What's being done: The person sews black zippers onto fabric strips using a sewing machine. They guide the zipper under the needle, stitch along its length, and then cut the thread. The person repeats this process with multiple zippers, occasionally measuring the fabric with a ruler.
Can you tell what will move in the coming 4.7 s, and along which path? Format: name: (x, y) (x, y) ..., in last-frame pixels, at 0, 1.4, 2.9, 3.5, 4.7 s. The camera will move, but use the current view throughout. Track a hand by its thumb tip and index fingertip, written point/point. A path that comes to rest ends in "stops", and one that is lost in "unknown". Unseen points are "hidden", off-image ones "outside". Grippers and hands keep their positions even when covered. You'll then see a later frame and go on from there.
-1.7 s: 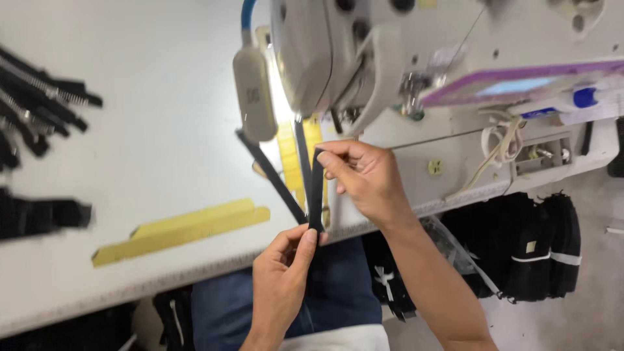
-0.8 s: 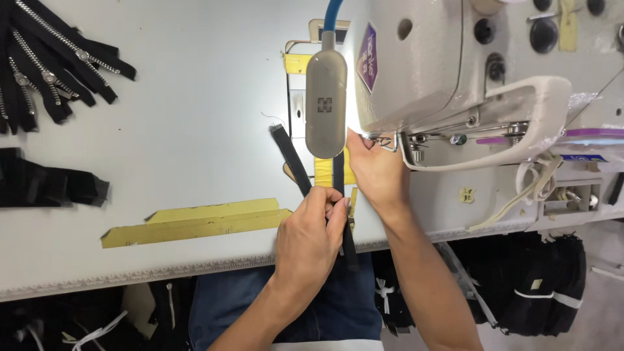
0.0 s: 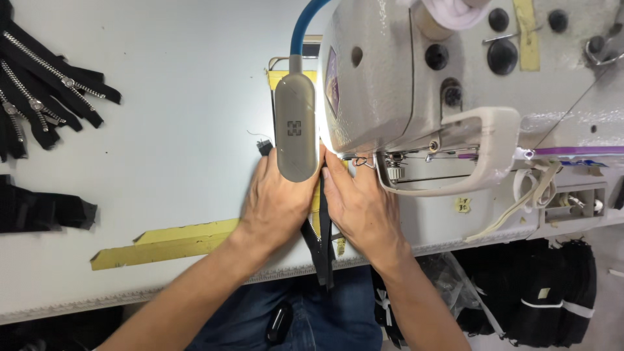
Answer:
black metal-toothed zipper: (321, 214) (325, 226) (315, 217) (320, 218) (337, 215)
left hand: (309, 166)/(318, 146) (324, 185)/(322, 158) (298, 187)/(307, 172) (318, 191)/(324, 167) (332, 235)/(330, 234)
right hand: (329, 174)/(326, 154) (327, 189)/(325, 164) (318, 208)/(323, 175) (329, 242)/(338, 215) (324, 303)/(331, 298)

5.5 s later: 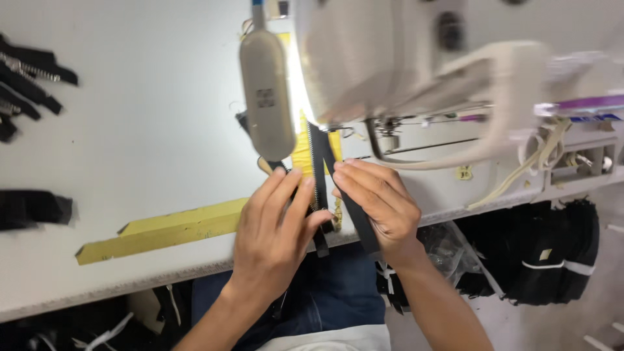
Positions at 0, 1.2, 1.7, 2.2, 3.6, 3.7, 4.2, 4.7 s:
black metal-toothed zipper: (316, 180) (312, 196) (310, 196) (303, 179) (306, 178) (304, 175) (300, 170) (305, 166)
black fabric strip: (345, 193) (320, 183) (321, 185) (316, 166) (318, 164) (317, 161) (313, 173) (315, 151)
left hand: (329, 213)/(311, 182) (313, 168)/(321, 141) (308, 161)/(312, 131) (296, 147)/(284, 137) (309, 210)/(321, 196) (310, 210)/(323, 194) (313, 213)/(309, 182) (316, 211)/(308, 147)
right hand: (333, 190)/(335, 174) (331, 191)/(317, 183) (338, 190)/(317, 186) (321, 175)/(312, 162) (345, 185)/(325, 167) (343, 183)/(320, 166) (335, 187)/(312, 176) (342, 193)/(317, 178)

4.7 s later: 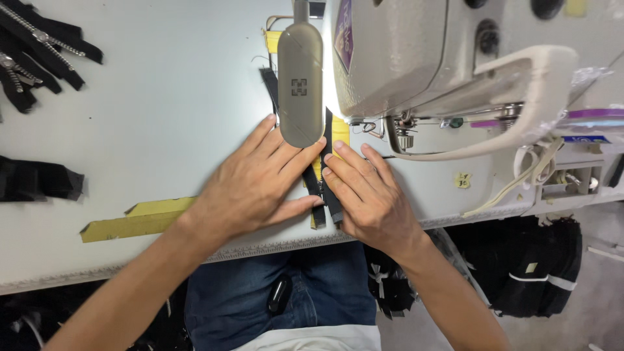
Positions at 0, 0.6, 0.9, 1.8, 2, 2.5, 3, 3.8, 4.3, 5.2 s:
black metal-toothed zipper: (318, 159) (319, 164) (316, 169) (285, 92) (286, 91) (279, 80) (280, 80) (322, 120) (288, 106) (289, 82)
black fabric strip: (328, 146) (328, 140) (330, 176) (328, 162) (324, 163) (328, 160) (328, 171) (327, 125) (350, 160) (333, 169)
left hand: (324, 203)/(321, 142) (325, 195)/(319, 140) (322, 184)/(310, 129) (309, 144)/(306, 120) (313, 140)/(309, 118) (311, 138)/(310, 104) (321, 152)/(329, 136) (326, 156)/(338, 150) (326, 173)/(316, 154) (322, 172)/(309, 140)
right hand: (350, 189)/(327, 172) (342, 179)/(325, 167) (343, 160)/(320, 146) (318, 159)/(323, 143) (345, 157)/(319, 130) (326, 146)/(324, 134) (340, 167)/(331, 160) (339, 147)/(328, 138) (344, 152)/(338, 141) (359, 160)/(322, 139)

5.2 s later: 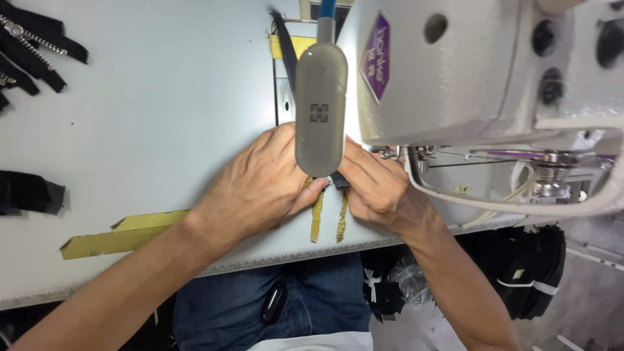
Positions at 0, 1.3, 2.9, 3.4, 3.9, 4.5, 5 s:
black metal-toothed zipper: (294, 88) (291, 67) (307, 108) (310, 106) (310, 156) (328, 123) (325, 146)
black fabric strip: (338, 180) (338, 13) hidden hidden hidden hidden hidden
left hand: (325, 183)/(313, 150) (329, 160)/(325, 153) (299, 82)/(294, 80) (295, 71)/(297, 62) unknown
right hand: (366, 172)/(328, 150) (358, 130)/(360, 113) (336, 163)/(314, 150) (338, 165)/(314, 152) (343, 159)/(336, 146) (345, 159)/(340, 155) (354, 155)/(365, 138)

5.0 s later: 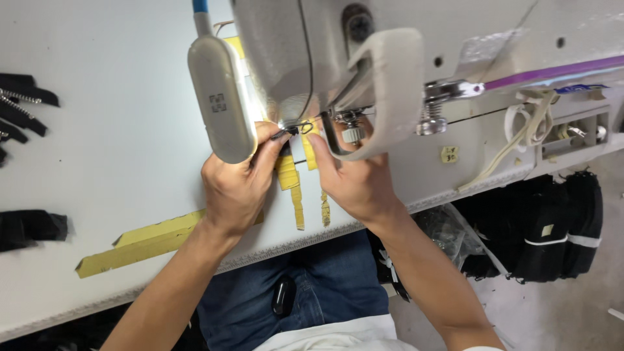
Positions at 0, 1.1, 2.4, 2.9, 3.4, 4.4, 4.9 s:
black metal-toothed zipper: (282, 135) hidden hidden (172, 238) (188, 261) outside (238, 265)
black fabric strip: hidden hidden hidden (175, 232) (192, 257) outside (241, 254)
left hand: (279, 136)/(282, 129) (267, 144)/(270, 148) (249, 15)/outside (163, 248)/(160, 221) (185, 268)/(164, 252) outside (234, 263)/(248, 256)
right hand: (316, 138)/(320, 118) (298, 150)/(292, 140) (395, 104)/(396, 90) (296, 201)/(297, 181) (236, 254)/(222, 238) (223, 329)/(218, 294) (266, 222)/(273, 216)

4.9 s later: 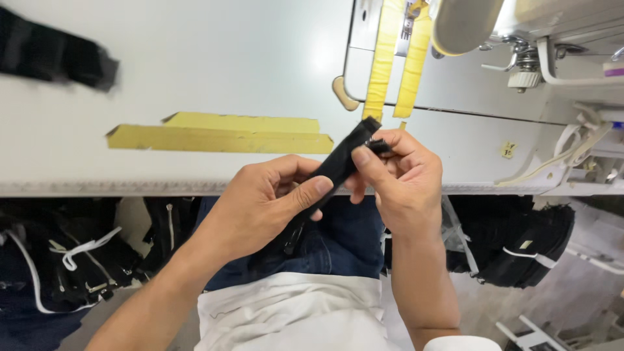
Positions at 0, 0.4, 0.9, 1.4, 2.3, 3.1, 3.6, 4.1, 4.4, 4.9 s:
black metal-toothed zipper: (317, 190) (328, 166) (239, 233) (164, 231) hidden hidden hidden hidden hidden hidden
black fabric strip: (324, 179) (337, 159) (242, 229) (165, 229) hidden hidden hidden hidden hidden hidden
black metal-toothed zipper: hidden hidden hidden hidden outside (221, 9) (341, 112) (289, 112) (286, 104) (272, 80)
left hand: (329, 185)/(333, 184) (342, 164)/(338, 179) (230, 246)/(240, 247) (166, 254)/(153, 249) outside (190, 41)/(180, 40) (307, 129)/(311, 100) (286, 41)/outside (271, 121)/(288, 95) outside
right hand: (359, 156)/(363, 152) (361, 148)/(362, 123) (269, 200)/(279, 185) (168, 207)/(159, 188) (318, 198)/(303, 192) (381, 268)/(342, 248) (379, 120)/(379, 89) (280, 177)/(317, 127) (333, 173)/(320, 152) (319, 124)/(317, 107)

